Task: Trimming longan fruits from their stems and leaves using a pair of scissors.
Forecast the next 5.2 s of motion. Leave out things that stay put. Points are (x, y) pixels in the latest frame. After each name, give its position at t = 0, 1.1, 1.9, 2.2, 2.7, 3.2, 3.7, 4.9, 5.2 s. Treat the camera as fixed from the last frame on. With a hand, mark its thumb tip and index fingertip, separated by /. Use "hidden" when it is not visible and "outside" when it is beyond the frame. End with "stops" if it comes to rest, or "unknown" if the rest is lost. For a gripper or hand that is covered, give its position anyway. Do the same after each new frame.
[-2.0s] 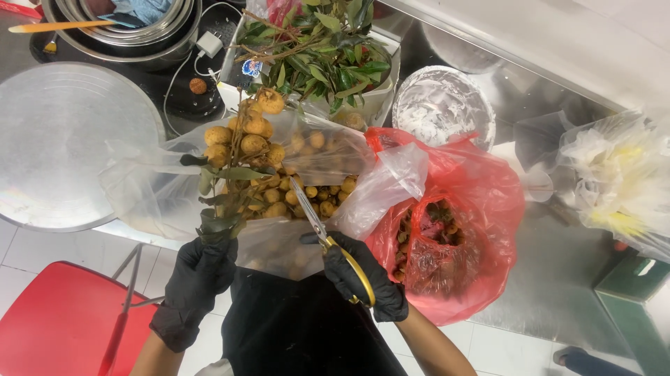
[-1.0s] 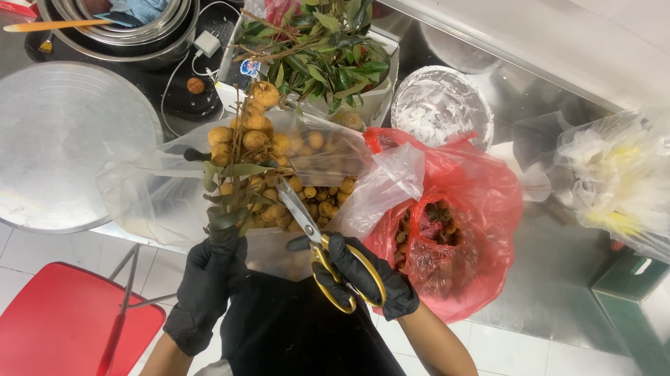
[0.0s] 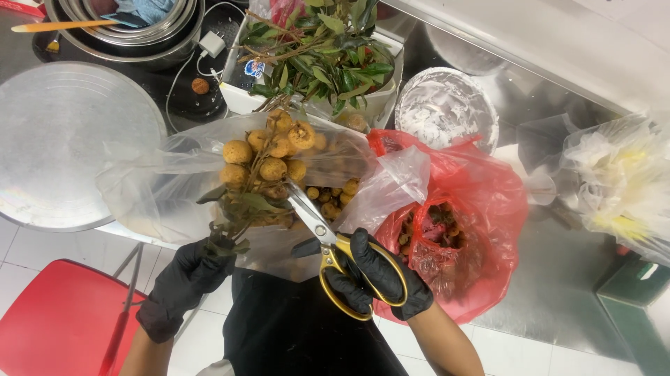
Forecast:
gold-handled scissors: (329, 238) (354, 248) (344, 249) (342, 247) (339, 237) (335, 227) (334, 230) (344, 229) (336, 224)
leafy longan branch with large fruit cluster: (254, 183) (252, 194) (258, 194) (252, 191) (253, 196) (254, 197) (251, 194) (249, 209) (247, 215)
left hand: (219, 257)/(231, 265) (199, 257)/(208, 243) (206, 255)/(214, 236) (197, 250)/(206, 233) (205, 256)/(215, 238) (210, 260)/(219, 242) (208, 255)/(219, 241) (194, 270)/(206, 254) (190, 276)/(202, 261)
right hand: (357, 234)/(318, 257) (380, 261)/(332, 263) (347, 273)/(327, 253) (351, 248)/(330, 252) (359, 247)/(315, 247) (349, 236)/(312, 243) (361, 229)/(318, 249) (372, 241)/(320, 240) (355, 231)/(311, 238)

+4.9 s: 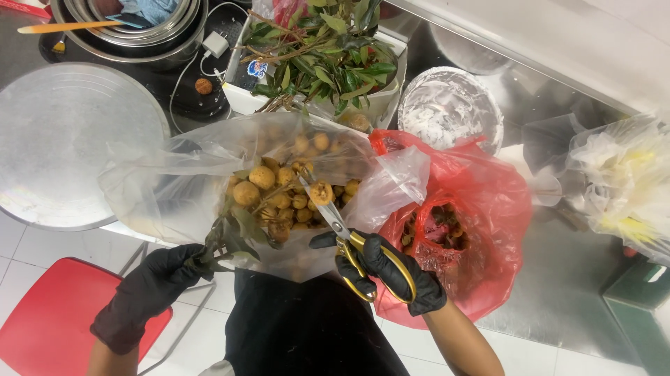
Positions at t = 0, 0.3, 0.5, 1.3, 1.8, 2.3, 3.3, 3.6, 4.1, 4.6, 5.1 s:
gold-handled scissors: (343, 233) (336, 228) (325, 235) (324, 235) (344, 246) (326, 238) (323, 252) (321, 245) (317, 252) (307, 260) (308, 247)
leafy longan branch with large fruit cluster: (251, 211) (249, 217) (235, 215) (245, 219) (244, 214) (249, 224) (245, 238) (244, 235) (233, 221) (232, 224) (236, 213)
left hand: (196, 272)/(208, 255) (192, 277)/(204, 263) (179, 272)/(191, 260) (201, 280)/(205, 265) (194, 263)/(204, 278) (202, 269)/(206, 288) (179, 268)/(186, 272) (191, 256)/(199, 264) (181, 260)/(189, 265) (189, 270)/(196, 259) (203, 254)/(207, 254)
right hand: (371, 245)/(320, 243) (354, 235)/(311, 241) (336, 239)/(309, 253) (338, 232)/(313, 255) (374, 236)/(332, 267) (348, 231)/(323, 261) (351, 252)/(311, 275) (334, 252)/(316, 267) (340, 253)/(305, 274) (331, 262)/(305, 282) (304, 259)/(292, 263)

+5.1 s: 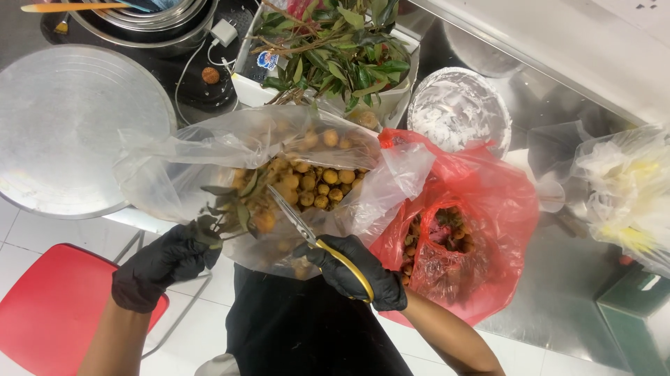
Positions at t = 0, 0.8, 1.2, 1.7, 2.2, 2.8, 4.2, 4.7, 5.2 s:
gold-handled scissors: (314, 241) (380, 229) (399, 259) (438, 289) (497, 294) (484, 325) (402, 313) (313, 259) (270, 240)
leafy longan branch with large fruit cluster: (241, 205) (163, 180) (329, 14) (341, 12) (349, 27) (349, 27) hidden hidden hidden
long-stemmed longan branch: hidden hidden hidden hidden hidden (439, 258) hidden hidden (199, 200)
left hand: (206, 245)/(210, 245) (148, 235)/(161, 222) (275, 66)/(284, 99) (312, 38)/(305, 29) (441, 193)/(448, 190) (440, 237)/(439, 233) unknown
right hand: (311, 253)/(297, 257) (417, 245)/(345, 238) (436, 282)/(371, 264) (469, 310)/(407, 283) (514, 296)/(481, 269) (506, 326)/(486, 308) outside/(412, 353) (337, 277)/(296, 265) (284, 237)/(254, 259)

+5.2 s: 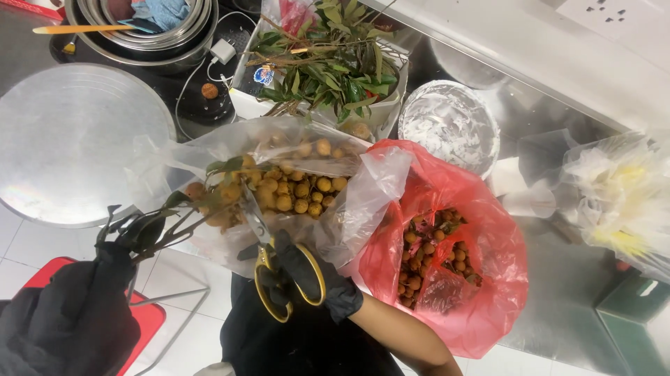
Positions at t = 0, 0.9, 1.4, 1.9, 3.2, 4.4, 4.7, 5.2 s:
gold-handled scissors: (267, 241) (320, 237) (311, 238) (327, 250) (327, 241) (314, 223) stops
long-stemmed longan branch: (199, 204) (219, 200) (228, 201) (231, 195) (242, 186) (260, 189) stops
left hand: (68, 304)/(80, 259) (133, 238)/(152, 205) (154, 244)/(163, 219) (140, 239)/(168, 200) (181, 216)/(199, 190) (209, 211)/(218, 199) (214, 220)/(225, 207) (230, 216)/(233, 208)
right hand: (280, 238)/(250, 261) (340, 240)/(310, 256) (315, 250)/(305, 250) (318, 281)/(330, 242) (330, 261)/(332, 230) (317, 236)/(324, 211) (305, 246)/(325, 221) (313, 238)/(327, 226)

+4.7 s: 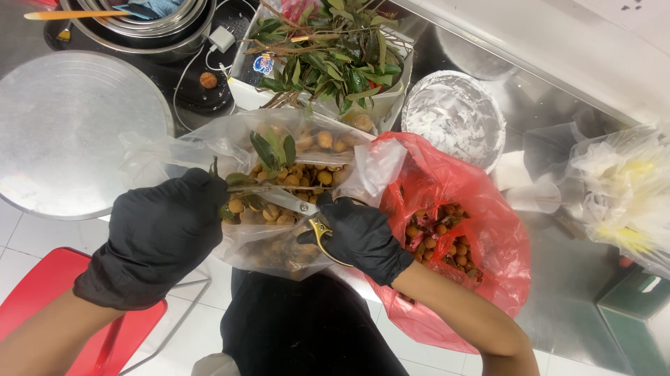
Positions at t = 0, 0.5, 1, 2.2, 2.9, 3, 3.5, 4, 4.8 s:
gold-handled scissors: (312, 212) (311, 215) (302, 213) (494, 257) (498, 275) (500, 278) (523, 347) (352, 287) (303, 243)
long-stemmed longan branch: (260, 183) (260, 179) (266, 188) (340, 41) hidden hidden hidden hidden hidden
short longan sprig: hidden hidden hidden hidden (419, 232) (438, 239) (492, 205) (306, 206) (235, 208)
left hand: (208, 209)/(219, 195) (224, 206)/(227, 197) (227, 206)/(235, 203) (469, 254)/(470, 254) (424, 228)/(425, 227) (440, 239)/(441, 237) (505, 201)/(502, 208) (283, 224)/(301, 212) (226, 223)/(241, 199)
right hand: (302, 236)/(322, 211) (310, 228)/(325, 215) (296, 231)/(312, 226) (477, 258)/(479, 247) (479, 276)/(490, 266) (482, 282)/(491, 269) outside/(508, 339) (371, 309)/(350, 277) (296, 260)/(287, 251)

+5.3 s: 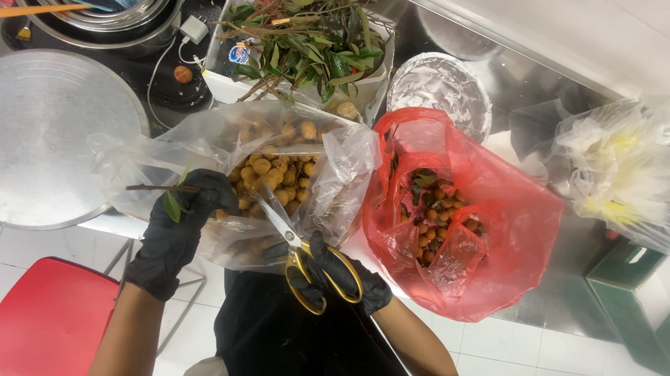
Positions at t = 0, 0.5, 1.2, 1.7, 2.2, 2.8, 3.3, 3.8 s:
gold-handled scissors: (294, 241) (289, 245) (372, 283) (448, 268) (440, 281) (444, 282) (436, 278) (447, 276)
short longan sprig: (199, 193) (213, 194) (322, 11) hidden hidden hidden hidden hidden
handful of loose longans: hidden hidden hidden hidden hidden (403, 209) (462, 253) (303, 185)
left hand: (214, 198)/(221, 185) (229, 208)/(239, 199) (334, 21)/(313, 8) (444, 219)/(432, 214) (405, 200)/(405, 198) (405, 215)/(408, 207) (459, 270)/(470, 245) (301, 207)/(316, 178)
right hand: (324, 250)/(298, 258) (298, 248)/(281, 257) (397, 297)/(346, 285) (468, 270)/(445, 252) (452, 285)/(441, 272) (453, 285)/(441, 268) (443, 277)/(430, 269) (453, 277)/(441, 264)

